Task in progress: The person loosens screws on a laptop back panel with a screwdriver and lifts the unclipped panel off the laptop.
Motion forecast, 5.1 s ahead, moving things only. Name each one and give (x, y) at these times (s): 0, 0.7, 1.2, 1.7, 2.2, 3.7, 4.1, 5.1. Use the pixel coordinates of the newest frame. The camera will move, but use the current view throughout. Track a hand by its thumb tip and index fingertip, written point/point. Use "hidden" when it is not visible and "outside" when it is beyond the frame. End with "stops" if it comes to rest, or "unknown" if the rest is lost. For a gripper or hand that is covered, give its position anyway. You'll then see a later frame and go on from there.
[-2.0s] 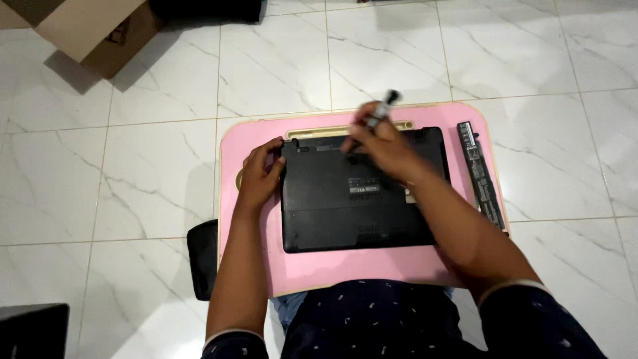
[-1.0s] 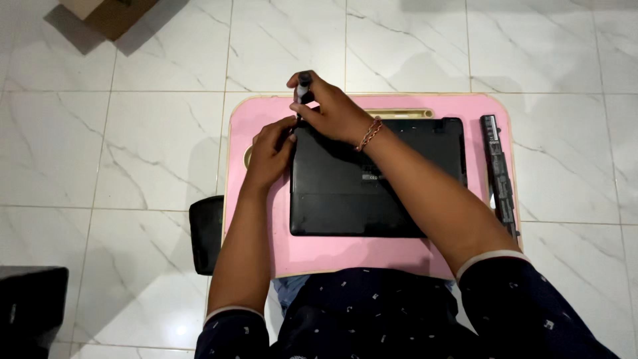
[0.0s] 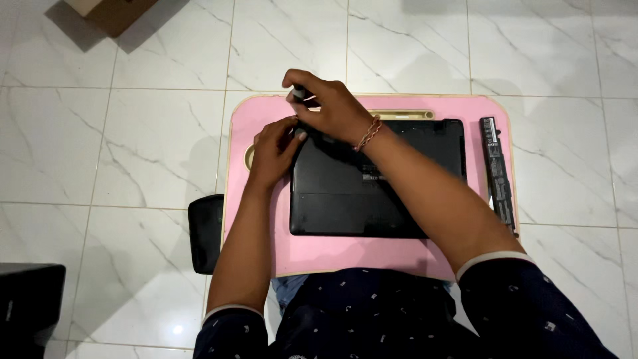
right hand: (294, 105)/(281, 76) (288, 98)/(269, 82) (280, 102)/(271, 87) (287, 92)/(271, 81) (293, 98)/(273, 80) (283, 107)/(276, 83) (297, 100)/(275, 74) (300, 98)/(285, 69)

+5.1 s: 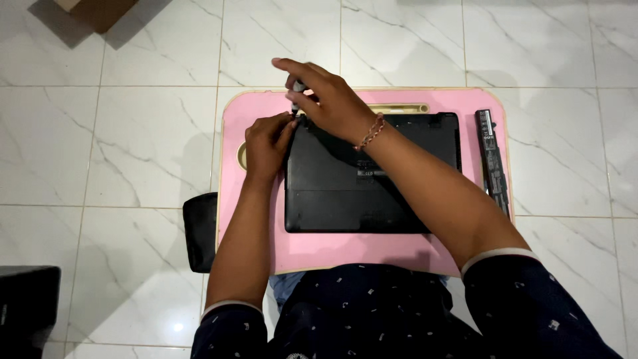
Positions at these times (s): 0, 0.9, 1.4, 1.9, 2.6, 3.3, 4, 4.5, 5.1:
black and silver screwdriver: (297, 96) (365, 103) (359, 106) (356, 102) (351, 105) stops
left hand: (294, 124)/(291, 115) (295, 118)/(286, 120) (259, 133)/(254, 140) (247, 132)/(251, 140) (231, 129)/(237, 128) (251, 161)/(265, 151) (258, 164)/(264, 166) (332, 158)/(323, 128) (344, 131)/(340, 125)
right hand: (291, 93)/(275, 63) (364, 97)/(370, 74) (352, 108)/(344, 86) (344, 106)/(345, 83) (343, 111)/(338, 88) (353, 104)/(342, 79) (349, 99)/(337, 87) (340, 102)/(337, 79) (337, 103)/(335, 85)

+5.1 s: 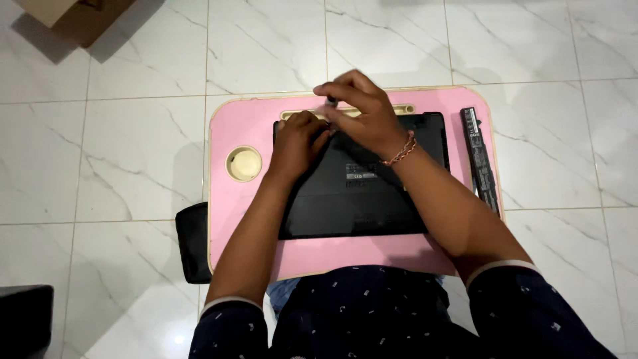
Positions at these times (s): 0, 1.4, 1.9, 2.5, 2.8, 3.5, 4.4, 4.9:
black and silver screwdriver: (332, 106) (328, 109) (331, 107) (335, 105) (331, 102) (340, 104) (404, 88) (421, 103)
left hand: (331, 135)/(328, 129) (330, 135)/(326, 130) (331, 135)/(328, 130) (331, 135)/(328, 130) (330, 133)/(328, 128) (332, 134)/(329, 127) (330, 129)/(326, 129) (303, 126)/(298, 125)
right hand: (321, 108)/(317, 90) (325, 112)/(308, 96) (327, 110)/(311, 89) (332, 108)/(317, 83) (329, 114)/(314, 86) (335, 106)/(323, 76) (407, 89)/(424, 44) (423, 105)/(435, 69)

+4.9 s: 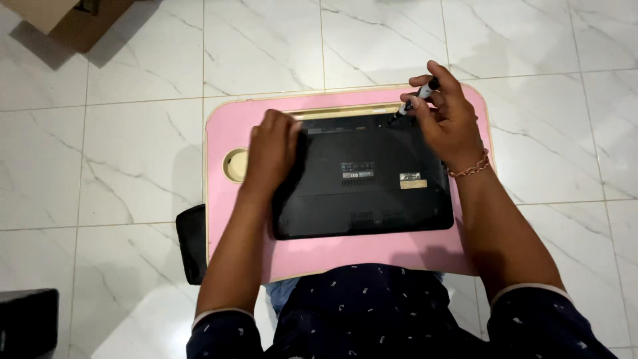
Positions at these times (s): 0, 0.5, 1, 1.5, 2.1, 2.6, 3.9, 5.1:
black and silver screwdriver: (415, 100) (412, 103) (404, 105) (397, 109) (401, 106) (404, 104) stops
left hand: (298, 125)/(294, 124) (245, 152)/(241, 153) (229, 150)/(228, 151) (259, 147)/(260, 142) (292, 156)/(293, 149) (318, 155)/(317, 148) (393, 138)/(387, 119) (387, 131)/(386, 123)
right hand: (417, 102)/(428, 66) (414, 104)/(424, 72) (402, 104)/(408, 75) (392, 111)/(389, 93) (389, 112)/(397, 91) (399, 100)/(402, 85) (406, 101)/(392, 80) (394, 104)/(396, 92)

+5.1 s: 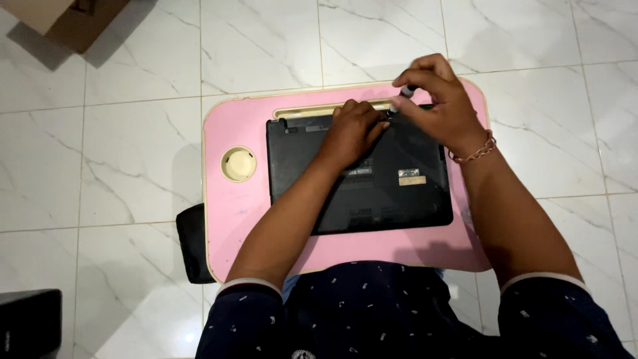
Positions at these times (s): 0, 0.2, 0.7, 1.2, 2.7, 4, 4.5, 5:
black and silver screwdriver: (404, 96) (403, 99) (405, 96) (406, 96) (405, 98) (472, 86) (467, 92) (466, 88)
left hand: (387, 127)/(386, 119) (387, 126)/(385, 119) (386, 126)/(385, 120) (387, 125)/(385, 121) (386, 125)/(385, 119) (321, 114)/(315, 116) (236, 147)/(238, 150) (220, 147)/(225, 147)
right hand: (394, 100)/(395, 87) (412, 100)/(391, 80) (406, 93)/(401, 65) (401, 93)/(405, 61) (405, 99)/(399, 72) (466, 87)/(489, 53) (454, 91)/(480, 65) (452, 92)/(477, 57)

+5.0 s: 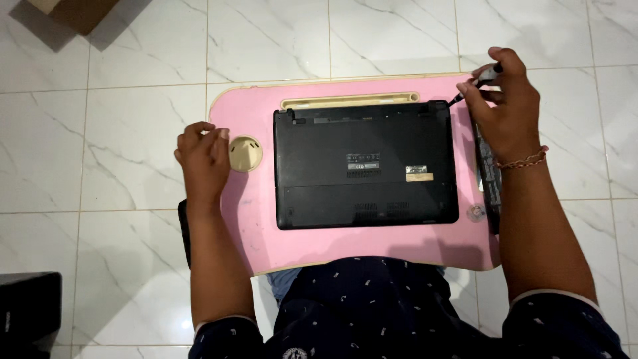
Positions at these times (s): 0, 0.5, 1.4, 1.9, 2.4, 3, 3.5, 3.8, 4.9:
left hand: (224, 135)/(229, 136) (222, 133)/(227, 133) (223, 133)/(227, 133) (243, 137)/(246, 132) (324, 184)/(318, 144) (324, 182)/(319, 147) (324, 181)/(319, 147) (324, 181)/(319, 147) (433, 130)/(435, 107)
right hand: (462, 88)/(490, 53) (473, 88)/(492, 58) (469, 83)/(480, 65) (485, 83)/(476, 72) (475, 80)/(485, 52) (479, 75)/(491, 43) (474, 83)/(477, 68) (486, 76)/(480, 59) (476, 77)/(486, 50)

